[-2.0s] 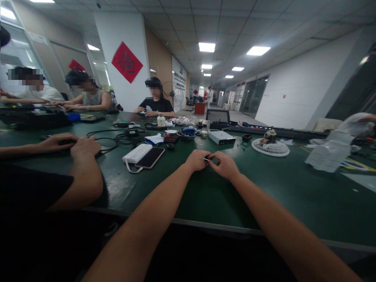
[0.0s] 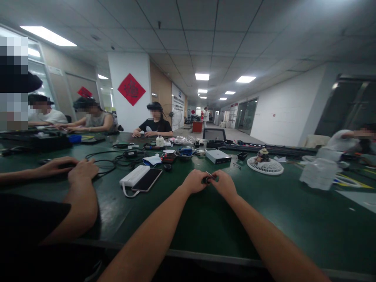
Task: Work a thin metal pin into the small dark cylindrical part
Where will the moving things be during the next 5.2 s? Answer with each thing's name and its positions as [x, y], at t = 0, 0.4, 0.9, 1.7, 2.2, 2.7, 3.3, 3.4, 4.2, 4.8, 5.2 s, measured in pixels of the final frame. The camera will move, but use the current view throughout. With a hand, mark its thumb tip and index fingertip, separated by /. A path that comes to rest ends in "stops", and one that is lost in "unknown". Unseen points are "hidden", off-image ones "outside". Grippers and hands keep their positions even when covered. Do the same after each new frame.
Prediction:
left hand: [208, 184]/[211, 179] [208, 185]/[210, 181] [209, 186]/[212, 182] [204, 182]/[206, 178] [204, 182]/[207, 178] [203, 180]/[207, 177] [203, 180]/[207, 177] [202, 180]/[207, 177] [204, 182]/[207, 177] [205, 180]/[204, 176] [202, 180]/[200, 176]

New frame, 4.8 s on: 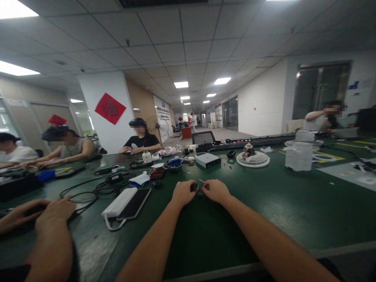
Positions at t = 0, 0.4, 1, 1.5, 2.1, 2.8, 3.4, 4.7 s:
left hand: [197, 189]/[196, 184] [194, 190]/[192, 185] [199, 190]/[196, 185] [202, 193]/[201, 188] [201, 194]/[204, 187] [201, 191]/[200, 185] stops

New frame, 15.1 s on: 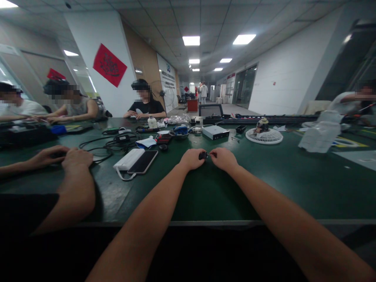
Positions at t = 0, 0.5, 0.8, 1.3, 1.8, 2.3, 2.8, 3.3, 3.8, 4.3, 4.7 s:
small dark cylindrical part: [203, 155] [203, 156] [203, 156] [203, 156] [202, 156] [203, 156] [203, 154] [203, 155] [204, 154] [200, 148] [198, 152]
thin metal pin tool with dark handle: [211, 154] [211, 156] [211, 155] [217, 150] [210, 156] [211, 156] [212, 153] [212, 155] [212, 156] [207, 159] [205, 160]
left hand: [204, 160]/[206, 153] [205, 160]/[206, 154] [204, 160]/[206, 154] [205, 160]/[206, 154] [206, 160]/[206, 155] [205, 160]/[207, 155] [203, 158]/[205, 152] [202, 158]/[207, 153] [201, 155]/[207, 152] [197, 151]/[201, 146] [199, 154]/[199, 150]
right hand: [210, 159]/[211, 155] [210, 159]/[212, 156] [210, 159]/[211, 155] [216, 152]/[216, 151] [208, 160]/[209, 155] [209, 160]/[209, 156] [210, 156]/[212, 151] [209, 158]/[209, 155] [209, 158]/[210, 155] [207, 162]/[209, 159] [203, 164]/[203, 158]

